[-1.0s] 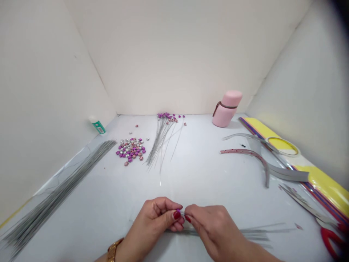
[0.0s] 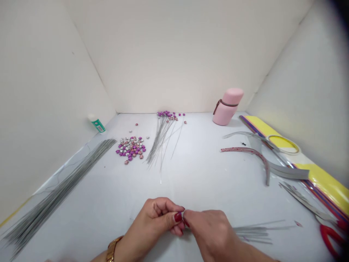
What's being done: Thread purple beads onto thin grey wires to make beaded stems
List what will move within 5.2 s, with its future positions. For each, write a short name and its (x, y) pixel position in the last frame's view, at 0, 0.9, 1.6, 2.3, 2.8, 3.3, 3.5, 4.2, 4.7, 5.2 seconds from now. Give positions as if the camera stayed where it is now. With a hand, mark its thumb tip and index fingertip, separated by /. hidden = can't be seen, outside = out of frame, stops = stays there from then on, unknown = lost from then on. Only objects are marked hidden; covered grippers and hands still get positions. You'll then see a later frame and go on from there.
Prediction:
metal nail: (184, 218) (193, 191) (196, 192) stops
purple bead: (180, 214) (165, 192) (153, 181) (167, 194) (164, 191) (165, 190) (165, 191) (177, 205) (190, 146) (196, 120)
thin grey wire: hidden hidden (202, 221) (220, 221) (220, 215) (221, 216) (222, 215) (237, 226) (190, 172) (209, 146)
left hand: (183, 213)/(185, 218) (166, 189)/(169, 187) (154, 179)/(156, 174) (166, 191)/(172, 187) (163, 188)/(170, 184) (163, 187)/(170, 184) (164, 188)/(170, 185) (179, 202)/(183, 203) (126, 164)/(129, 156) (138, 162)/(142, 155)
right hand: (192, 223)/(184, 233) (197, 194)/(190, 193) (191, 216)/(189, 222) (209, 208)/(187, 195) (210, 205)/(187, 194) (211, 205)/(188, 194) (211, 206)/(188, 196) (194, 210)/(184, 206) (216, 180)/(210, 186) (220, 166)/(213, 158)

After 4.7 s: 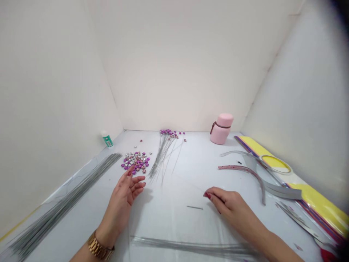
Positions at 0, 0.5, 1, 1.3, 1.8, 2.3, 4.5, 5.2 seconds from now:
metal nail: (195, 207) (195, 207) (195, 207) (192, 205) (187, 214) stops
purple bead: (188, 164) (194, 139) stops
thin grey wire: (188, 183) (206, 162) stops
pale pink bead: hidden hidden (150, 181) (172, 201) (177, 207) (181, 213) stops
left hand: (134, 175)/(135, 169) (142, 176)/(147, 169) (152, 180)/(154, 179) (171, 198)/(174, 199) (177, 205)/(181, 206) (182, 210)/(186, 213) (181, 205)/(184, 210) (183, 208)/(186, 213)
right hand: (212, 194)/(208, 201) (218, 183)/(211, 175) (209, 193)/(205, 193) (195, 203)/(198, 212) (193, 214)/(190, 218) (195, 222)/(186, 222) (192, 222)/(184, 230) (194, 224)/(187, 232)

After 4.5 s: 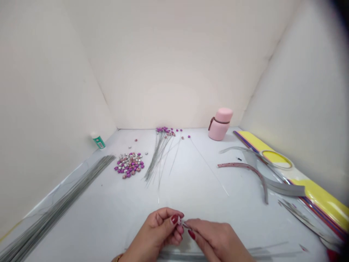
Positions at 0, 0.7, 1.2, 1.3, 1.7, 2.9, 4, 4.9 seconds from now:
metal nail: (186, 226) (186, 227) (188, 233) (188, 233) hidden (190, 214) stops
pale pink bead: (179, 221) (181, 223) (183, 230) (183, 230) (184, 234) (174, 214) (169, 203) (175, 214)
thin grey wire: hidden hidden hidden hidden hidden hidden (214, 247) (236, 238)
left hand: (179, 214)/(183, 218) (181, 217)/(186, 221) (185, 227)/(184, 229) (185, 227)/(183, 229) (185, 233)/(184, 235) (176, 212)/(178, 218) (167, 201)/(170, 201) (173, 212)/(178, 212)
right hand: (192, 233)/(183, 242) (194, 235)/(187, 243) (199, 238)/(195, 245) unknown

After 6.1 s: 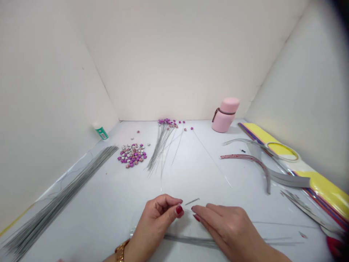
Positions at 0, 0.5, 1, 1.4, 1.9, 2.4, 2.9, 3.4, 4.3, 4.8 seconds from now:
metal nail: (193, 201) (193, 201) (193, 201) (193, 201) (192, 204) (192, 203) (192, 200) (187, 209) (187, 219) (186, 220)
pale pink bead: (181, 207) (186, 210) (186, 162) (186, 135) stops
thin grey wire: (240, 220) (245, 224) (208, 169) (218, 161) stops
purple bead: hidden hidden hidden hidden hidden (143, 171) (172, 196) (181, 206) (184, 213) (184, 214)
left hand: (184, 207)/(185, 209) (187, 208)/(189, 212) (145, 172)/(143, 162) (167, 195)/(172, 199) (132, 166)/(135, 162) (142, 170)/(146, 171) (172, 194)/(175, 194) (181, 204)/(185, 206) (187, 211)/(188, 218) (187, 211)/(187, 218)
right hand: (204, 216)/(194, 216) (197, 214)/(191, 216) (224, 175)/(217, 175) (203, 195)/(196, 191) (196, 201)/(197, 207) (197, 201)/(197, 208) (197, 206)/(196, 213) (194, 216)/(191, 225) (191, 217)/(185, 233) (188, 211)/(185, 227)

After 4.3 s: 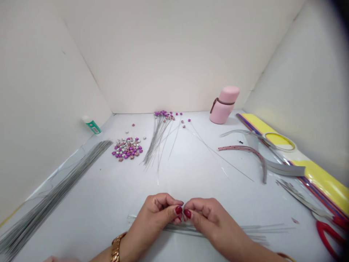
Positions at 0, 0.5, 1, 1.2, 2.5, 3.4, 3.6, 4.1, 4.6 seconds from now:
metal nail: (184, 213) (183, 214) (186, 197) (185, 195) (182, 209) (190, 191) stops
purple bead: (181, 207) (181, 208) (173, 199) (174, 199) (181, 206) (164, 185) (158, 180) (155, 177) (167, 189)
thin grey wire: hidden hidden hidden hidden hidden hidden (211, 218) (216, 207) (226, 209)
left hand: (184, 206)/(185, 212) (184, 205)/(184, 212) (173, 194)/(177, 198) (173, 194)/(178, 198) (182, 204)/(184, 209) (164, 183)/(168, 183) (158, 179)/(162, 178) (155, 177)/(159, 176) (164, 187)/(169, 187)
right hand: (188, 211)/(182, 226) (185, 205)/(181, 221) (192, 197)/(188, 202) (193, 199)/(186, 202) (186, 205)/(179, 219) (188, 221)/(188, 226) (191, 213)/(192, 221) (195, 206)/(193, 215) (203, 206)/(187, 200)

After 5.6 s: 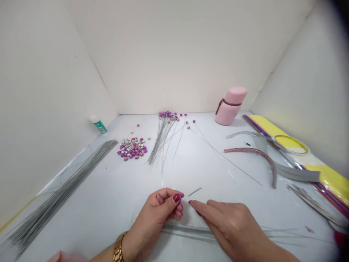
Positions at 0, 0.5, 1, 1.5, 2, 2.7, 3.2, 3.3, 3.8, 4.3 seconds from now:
purple bead: (179, 197) (186, 204) (175, 198) (177, 196) (182, 207) (177, 208) (177, 207) (175, 205) (165, 191) (155, 130)
thin grey wire: (237, 221) (244, 225) (235, 219) (232, 217) (240, 222) (239, 226) (239, 224) (239, 220) (225, 204) (208, 163)
left hand: (181, 196)/(185, 201) (187, 202)/(187, 207) (183, 198)/(181, 199) (178, 192)/(180, 191) (186, 200)/(186, 207) (184, 209)/(185, 220) (182, 209)/(184, 220) (181, 206)/(185, 217) (172, 190)/(175, 199) (145, 162)/(141, 154)
right hand: (207, 212)/(191, 206) (201, 210)/(195, 213) (201, 206)/(193, 212) (201, 206)/(195, 212) (194, 213)/(190, 222) (193, 215)/(200, 235) (192, 212)/(195, 229) (193, 212)/(195, 227) (199, 199)/(193, 199) (223, 169)/(217, 175)

